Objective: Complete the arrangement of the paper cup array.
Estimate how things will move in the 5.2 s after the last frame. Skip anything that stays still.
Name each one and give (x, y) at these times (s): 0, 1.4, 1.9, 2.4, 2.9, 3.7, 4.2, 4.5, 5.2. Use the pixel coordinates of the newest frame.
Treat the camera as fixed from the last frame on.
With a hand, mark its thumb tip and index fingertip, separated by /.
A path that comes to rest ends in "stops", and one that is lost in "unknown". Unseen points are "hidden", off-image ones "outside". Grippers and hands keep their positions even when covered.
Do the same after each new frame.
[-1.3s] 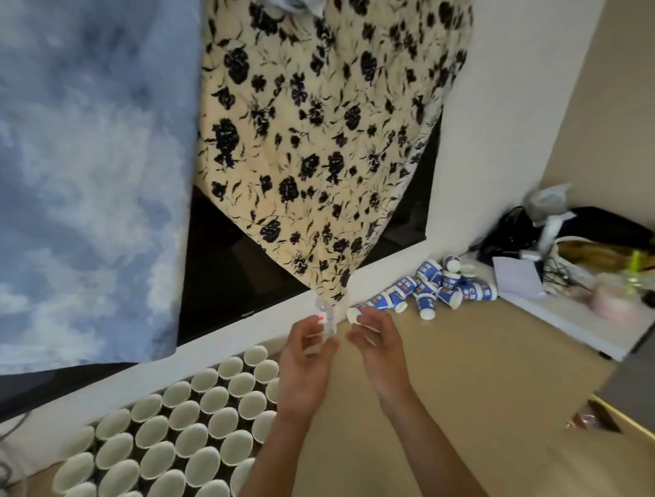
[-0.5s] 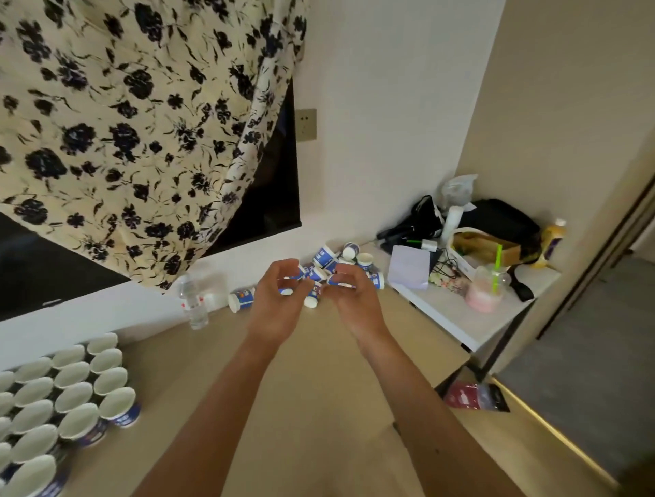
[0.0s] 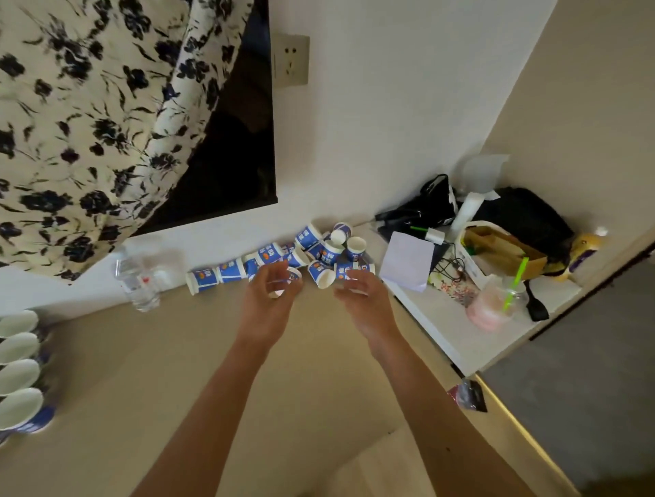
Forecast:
blue and white paper cup: (346, 271) (344, 277) (346, 292) (369, 299) (346, 306) (197, 432) outside outside outside
blue and white paper cup: (364, 270) (361, 281) (369, 295) (392, 292) (361, 275) (272, 362) (141, 496) outside outside
left hand: (297, 280)/(290, 268) (326, 301)/(322, 290) (362, 304)/(347, 287) (389, 305)/(371, 275) (372, 291)/(350, 282) (228, 427)/(183, 422) outside outside outside
right hand: (336, 294)/(345, 278) (357, 290)/(358, 273) (364, 303)/(359, 287) (384, 301)/(363, 283) (371, 286)/(346, 271) (276, 377)/(261, 345) outside/(144, 463) outside/(66, 494) outside

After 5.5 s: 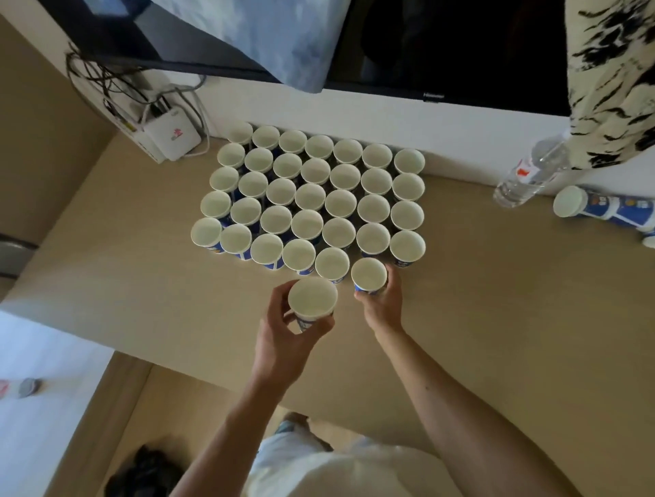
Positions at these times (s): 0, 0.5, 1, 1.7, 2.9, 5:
blue and white paper cup: (312, 301) (309, 293) (370, 293) (411, 285) (395, 278) (393, 278)
left hand: (332, 321)/(308, 286) (326, 311)/(303, 278) (383, 315)/(365, 275) (376, 326)/(357, 297) (363, 325)/(349, 300) outside/(641, 371)
right hand: (356, 293)/(374, 264) (358, 293)/(381, 265) (370, 331)/(383, 285) (399, 303)/(417, 278) (388, 296)/(415, 253) outside

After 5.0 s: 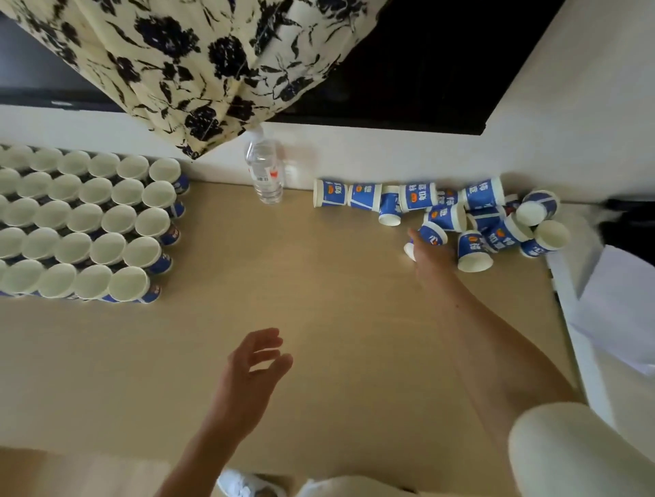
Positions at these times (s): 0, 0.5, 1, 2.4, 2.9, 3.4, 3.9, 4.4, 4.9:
blue and white paper cup: (427, 239) (398, 259) (375, 293) (107, 458) outside outside outside outside outside
blue and white paper cup: (446, 217) (446, 217) (446, 217) (279, 356) (237, 442) (156, 424) (24, 369) outside outside
left hand: (294, 356)/(281, 336) (328, 346)/(319, 325) (396, 316)/(374, 278) (148, 460)/(132, 422) outside/(94, 467) outside outside outside outside
right hand: (414, 227)/(425, 245) (381, 273)/(413, 259) (371, 332)/(391, 282) (257, 376)/(288, 344) (214, 469)/(247, 431) (133, 452)/(156, 416) outside/(28, 352) outside outside

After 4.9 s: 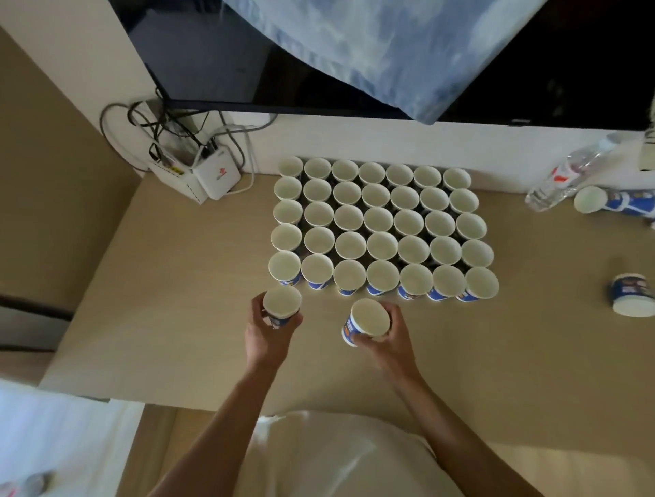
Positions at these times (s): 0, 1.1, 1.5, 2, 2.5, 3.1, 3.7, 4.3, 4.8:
blue and white paper cup: (365, 322) (329, 327) (322, 315) (316, 308) (315, 300) stops
blue and white paper cup: (632, 295) (632, 295) (632, 295) (632, 295) (632, 295) (632, 295) (574, 263) (558, 285) (525, 297)
left hand: (301, 317)/(274, 298) (291, 317)/(276, 291) (292, 321)/(272, 289) (290, 327)/(269, 297) (288, 327)/(268, 300) (333, 348)/(321, 340) (507, 313)/(485, 307) (492, 332)/(471, 327) (461, 317)/(443, 314)
right hand: (350, 334)/(370, 307) (318, 345)/(342, 315) (309, 329)/(334, 303) (310, 325)/(330, 299) (308, 316)/(331, 294) (435, 347)/(451, 326) (598, 275)/(592, 249) (570, 304)/(564, 274) (514, 315)/(533, 286)

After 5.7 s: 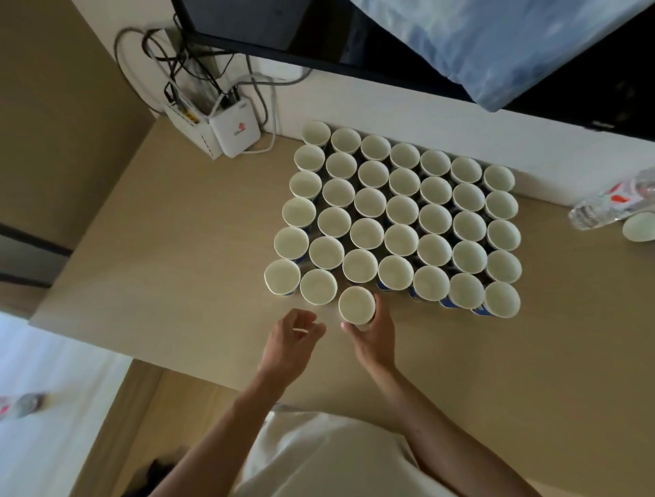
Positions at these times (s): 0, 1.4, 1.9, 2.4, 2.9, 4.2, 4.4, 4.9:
blue and white paper cup: (640, 226) (640, 226) (640, 226) (640, 226) (640, 226) outside (640, 330) outside
left hand: (321, 324)/(316, 321) (538, 385)/(530, 373) outside outside outside outside outside outside
right hand: (342, 322)/(363, 297) (551, 394)/(590, 386) outside outside outside outside outside outside

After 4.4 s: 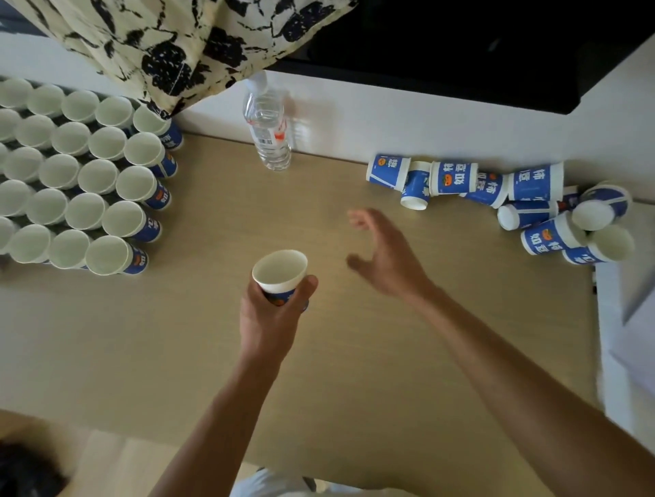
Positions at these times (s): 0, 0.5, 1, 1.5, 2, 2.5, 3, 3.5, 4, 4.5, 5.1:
blue and white paper cup: (281, 278) (276, 315) (281, 320) (312, 336) (344, 360) (272, 403) (125, 469) (27, 407) outside outside outside
blue and white paper cup: (388, 171) (384, 181) (368, 202) (384, 310) (392, 359) (382, 420) (210, 492) (99, 404) (34, 337) outside outside
left hand: (312, 278)/(290, 266) (305, 319)/(285, 304) (311, 329)/(293, 314) (347, 351)/(329, 327) (396, 405)/(369, 359) outside/(272, 430) outside outside outside outside outside
right hand: (348, 260)/(352, 218) (389, 201)/(378, 166) (369, 214)/(351, 184) (390, 328)/(388, 299) (387, 385)/(390, 340) (364, 460)/(381, 398) outside/(217, 477) (66, 447)/(117, 385) (14, 368)/(45, 327) outside outside/(9, 271)

